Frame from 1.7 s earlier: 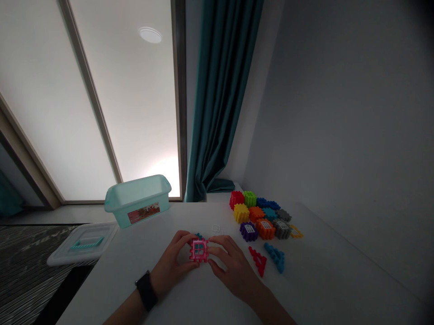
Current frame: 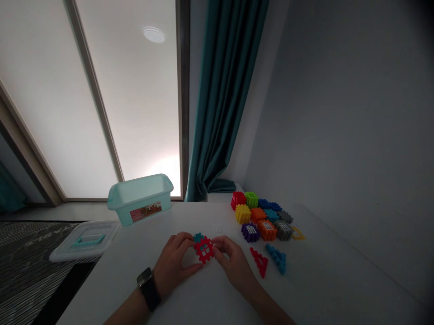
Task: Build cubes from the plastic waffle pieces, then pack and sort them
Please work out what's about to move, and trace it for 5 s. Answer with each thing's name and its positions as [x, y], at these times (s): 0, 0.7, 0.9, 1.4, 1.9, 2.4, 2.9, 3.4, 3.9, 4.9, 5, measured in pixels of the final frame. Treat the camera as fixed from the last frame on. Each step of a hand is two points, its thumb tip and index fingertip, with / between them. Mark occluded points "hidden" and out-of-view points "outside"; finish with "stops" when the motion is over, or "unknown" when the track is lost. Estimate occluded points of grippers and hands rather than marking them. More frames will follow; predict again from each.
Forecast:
red square waffle piece with window: [205, 249] [204, 252] [200, 246] [201, 248] [202, 247] [204, 260] [205, 255] [204, 258] [201, 251] [213, 235] [217, 230]
left hand: [198, 264]/[197, 249] [194, 263]/[200, 243] [190, 256]/[195, 237] [192, 258]/[197, 238] [195, 260]/[199, 244] [199, 252]/[195, 264] [199, 254]/[198, 261] [199, 262]/[201, 262] [194, 262]/[196, 244] [205, 247]/[209, 231] [208, 240]/[212, 226]
right hand: [212, 248]/[210, 244] [215, 252]/[207, 245] [214, 258]/[205, 247] [214, 258]/[205, 253] [214, 259]/[206, 256] [213, 250]/[212, 256] [213, 250]/[211, 255] [213, 261]/[208, 260] [210, 262]/[205, 255] [225, 244]/[218, 238] [232, 239]/[224, 233]

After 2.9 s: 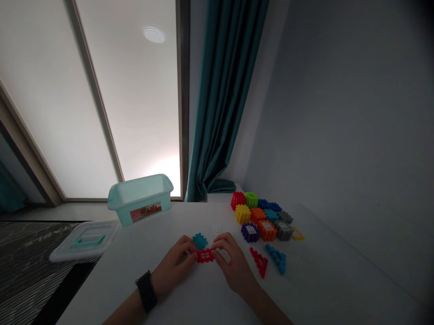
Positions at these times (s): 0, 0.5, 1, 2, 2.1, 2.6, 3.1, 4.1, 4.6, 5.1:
red square waffle piece with window: [205, 255] [204, 258] [201, 251] [212, 235] [217, 231] [232, 198] [240, 194] stops
left hand: [200, 254]/[198, 262] [200, 263]/[201, 262] [194, 262]/[196, 244] [205, 247]/[209, 231] [209, 241]/[212, 226] [230, 204]/[228, 196] [238, 198]/[236, 192] [237, 199]/[236, 193] [231, 206]/[232, 202] [209, 228]/[212, 229]
right hand: [213, 250]/[211, 255] [213, 261]/[208, 260] [211, 263]/[205, 256] [225, 244]/[218, 239] [232, 239]/[224, 234] [265, 227]/[258, 221] [272, 227]/[265, 220] [271, 229]/[263, 221] [268, 230]/[260, 223] [248, 236]/[240, 233]

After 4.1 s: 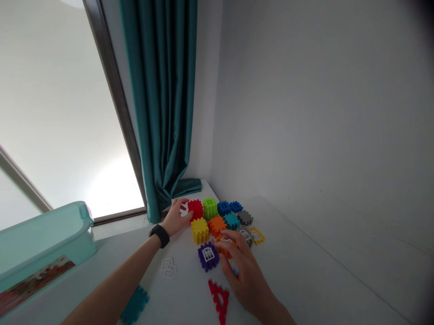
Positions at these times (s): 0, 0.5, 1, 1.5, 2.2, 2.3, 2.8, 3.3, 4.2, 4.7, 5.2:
light blue square waffle piece: [135, 305] [135, 305] [135, 305] [135, 305] [132, 322] [130, 323] outside outside outside [113, 324] [118, 322]
left hand: [191, 212]/[190, 204] [182, 226]/[184, 219] [146, 278]/[153, 274] outside outside outside outside/[119, 319] outside outside outside outside
right hand: [224, 257]/[215, 248] [222, 259]/[212, 252] [196, 280]/[185, 279] outside outside outside outside outside outside/[129, 318] outside outside

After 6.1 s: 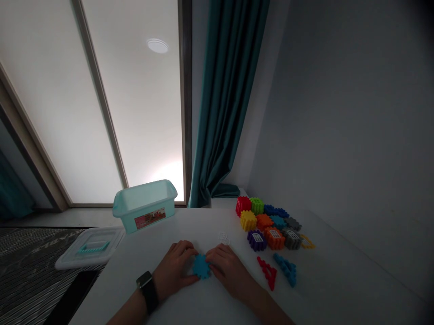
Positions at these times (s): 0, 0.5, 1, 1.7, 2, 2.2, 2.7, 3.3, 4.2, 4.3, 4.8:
light blue square waffle piece: [201, 265] [199, 258] [201, 252] [204, 253] [206, 253] [209, 251] [246, 241] [285, 219] [286, 213] [285, 213] [284, 216]
left hand: [193, 280]/[199, 258] [192, 271]/[194, 252] [193, 264]/[195, 244] [197, 266]/[198, 248] [198, 266]/[201, 246] [202, 264]/[204, 245] [237, 255]/[238, 238] [247, 239]/[252, 231] [246, 237]/[251, 235] [253, 234]/[257, 233] [276, 227]/[275, 214]
right hand: [213, 266]/[205, 268] [213, 269]/[203, 263] [214, 262]/[206, 259] [212, 265]/[206, 257] [214, 264]/[208, 259] [218, 262]/[213, 256] [255, 252]/[248, 246] [291, 230]/[288, 224] [292, 221]/[290, 216] [292, 222]/[290, 217] [290, 227]/[290, 222]

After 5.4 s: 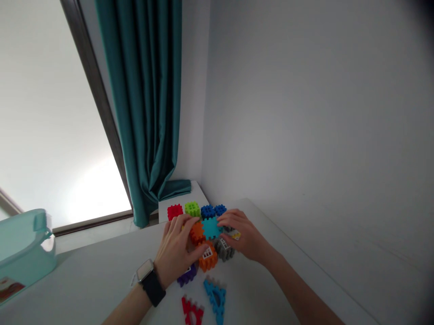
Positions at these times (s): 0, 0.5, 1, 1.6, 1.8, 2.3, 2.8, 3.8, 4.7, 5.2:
small white window insert: [117, 305] [117, 305] [117, 305] [117, 305] [117, 305] [117, 305] [117, 305] [117, 305] [117, 305] [105, 320]
left hand: [203, 242]/[201, 222] [195, 234]/[199, 225] [192, 231]/[196, 224] [192, 232]/[197, 225] [192, 233]/[197, 225] [192, 234]/[197, 228] [179, 251]/[184, 247] [113, 312]/[130, 290] [111, 318]/[121, 294] outside/[117, 300]
right hand: [222, 234]/[218, 228] [227, 224]/[223, 220] [225, 226]/[221, 222] [225, 227]/[220, 221] [225, 227]/[220, 221] [223, 228]/[218, 226] [203, 253]/[196, 253] [132, 323]/[125, 311] outside/[122, 324] outside/[127, 324]

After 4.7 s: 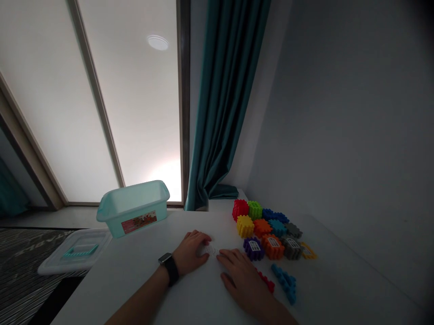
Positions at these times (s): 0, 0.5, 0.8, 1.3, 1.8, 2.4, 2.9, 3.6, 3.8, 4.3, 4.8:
small white window insert: [212, 247] [211, 252] [215, 259] [218, 258] [220, 255] stops
left hand: [205, 258]/[210, 245] [205, 262]/[210, 247] [209, 270]/[212, 256] [214, 263]/[216, 259] [219, 265]/[218, 251] [220, 266]/[218, 247] [217, 262]/[217, 249] [214, 257]/[216, 250] [215, 256]/[217, 257] [219, 262]/[219, 259] [219, 264]/[219, 250]
right hand: [225, 275]/[214, 263] [228, 272]/[218, 264] [225, 267]/[219, 265] [223, 260]/[223, 265] [225, 257]/[221, 252] [226, 261]/[220, 250] [226, 262]/[220, 250] [228, 250]/[226, 255] [228, 253]/[225, 257] [228, 262]/[223, 265] [227, 263]/[221, 263]

